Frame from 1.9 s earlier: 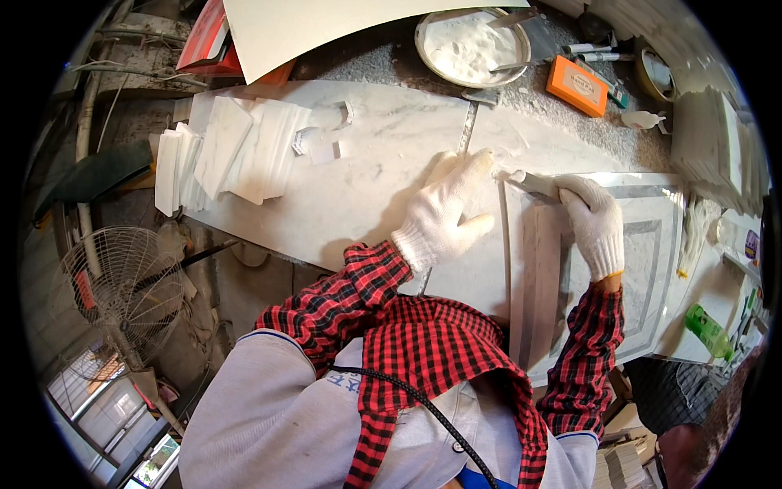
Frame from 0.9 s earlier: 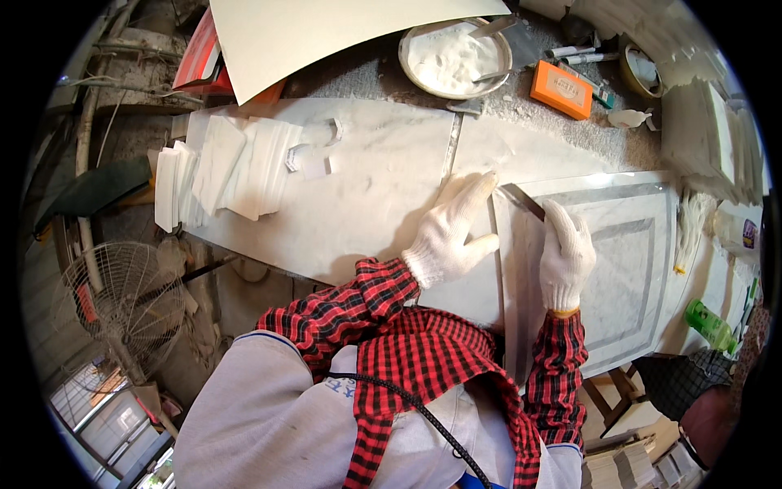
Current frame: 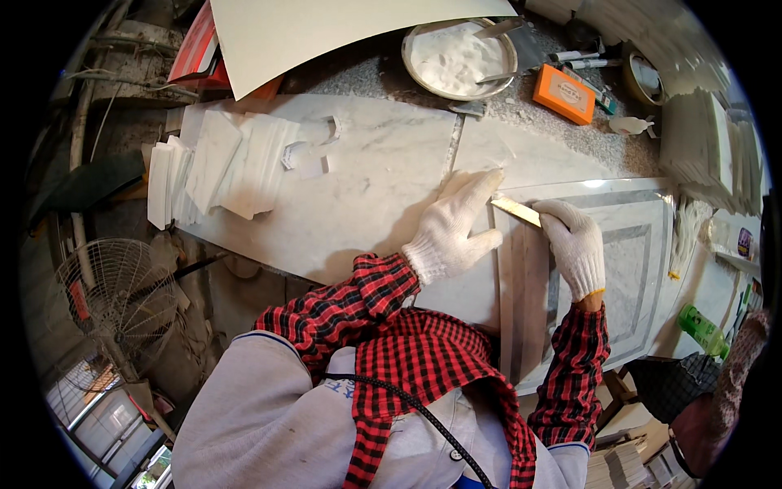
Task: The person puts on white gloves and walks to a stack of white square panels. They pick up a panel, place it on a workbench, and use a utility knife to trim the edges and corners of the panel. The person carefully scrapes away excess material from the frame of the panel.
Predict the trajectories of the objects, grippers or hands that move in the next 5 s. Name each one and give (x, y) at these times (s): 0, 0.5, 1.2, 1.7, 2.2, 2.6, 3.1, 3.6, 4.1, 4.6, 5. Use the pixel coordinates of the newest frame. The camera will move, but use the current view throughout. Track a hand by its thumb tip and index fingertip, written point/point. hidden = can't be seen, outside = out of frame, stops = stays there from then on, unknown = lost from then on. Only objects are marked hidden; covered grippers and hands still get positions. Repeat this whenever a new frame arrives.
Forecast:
flat metal scraper blade: (520, 213) (520, 212) (535, 216) (517, 214) (519, 212) (536, 223) (539, 222) (539, 218) (538, 227) (506, 217) (509, 226)
left hand: (492, 234)/(497, 172) (492, 233)/(496, 170) (488, 233)/(494, 170) (490, 232)/(496, 171) (496, 224)/(497, 169) (499, 230)/(501, 177) (505, 231)/(507, 177) (507, 226)/(512, 172) (488, 219)/(504, 167) stops
right hand: (548, 216)/(540, 210) (549, 216)/(542, 209) (560, 228)/(555, 219) (543, 226)/(539, 216) (543, 224)/(539, 213) (547, 245)/(553, 226) (537, 251)/(546, 229) (531, 243)/(547, 222) (534, 254)/(549, 233) (503, 241)/(514, 221) (510, 249)/(519, 229)

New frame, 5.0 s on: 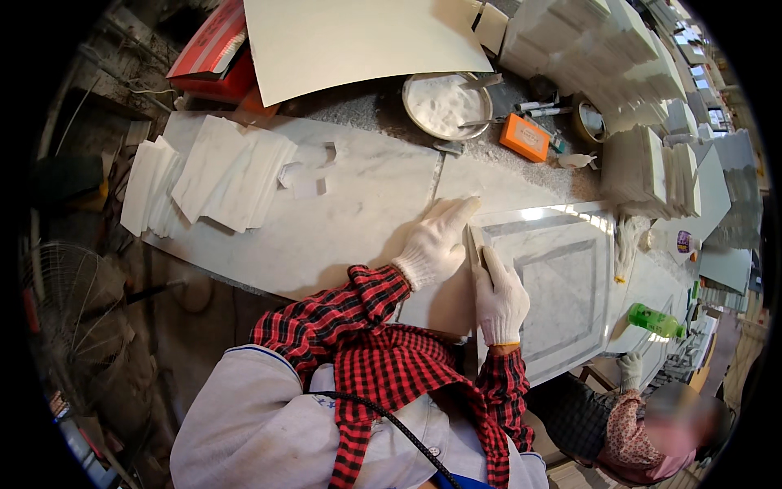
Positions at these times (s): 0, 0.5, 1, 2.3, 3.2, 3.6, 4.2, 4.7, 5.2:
flat metal scraper blade: (479, 247) (533, 236) (504, 227) (495, 201) (503, 207) (495, 197) (457, 119) (479, 153) (499, 237)
left hand: (457, 241)/(473, 200) (455, 241)/(472, 196) (456, 245)/(463, 192) (440, 238)/(455, 195) (442, 242)/(458, 199) (446, 236)/(454, 193) stops
right hand: (480, 267)/(487, 250) (530, 256)/(538, 240) (512, 245)/(514, 226) (512, 216)/(504, 197) (521, 223)/(517, 204) (516, 206)/(508, 188) (473, 128)/(468, 113) (495, 173)/(496, 154) (509, 254)/(513, 235)

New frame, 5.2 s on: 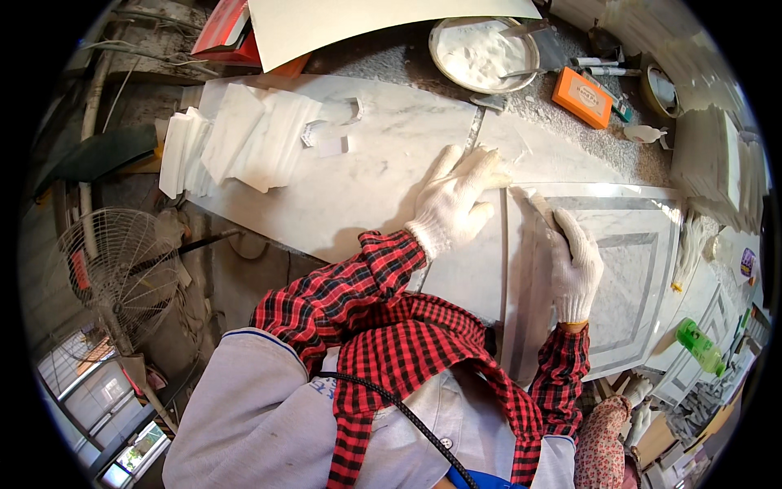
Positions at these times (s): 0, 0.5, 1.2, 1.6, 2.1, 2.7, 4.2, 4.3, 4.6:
flat metal scraper blade: (545, 213) (533, 208) (531, 207) (530, 206) (526, 209) (532, 220) (530, 141) (519, 116) (486, 84)
right hand: (555, 235)/(561, 213) (541, 229)/(547, 208) (545, 231)/(549, 211) (542, 228)/(547, 209) (540, 229)/(543, 210) (548, 240)/(549, 221) (543, 159)/(548, 144) (537, 138)/(541, 125) (494, 94)/(511, 83)

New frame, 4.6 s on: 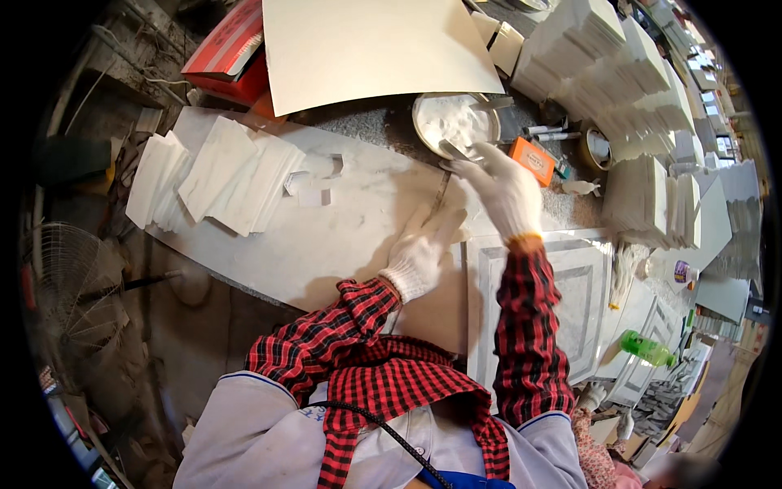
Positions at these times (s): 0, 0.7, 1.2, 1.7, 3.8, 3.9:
small white glue bottle: (579, 187) (580, 190) (509, 286) (497, 274) stops
right hand: (465, 163)/(476, 153) (575, 197)/(579, 185) (509, 295)/(512, 281) (503, 283)/(507, 272) (502, 276)/(508, 267) (502, 276)/(508, 267)

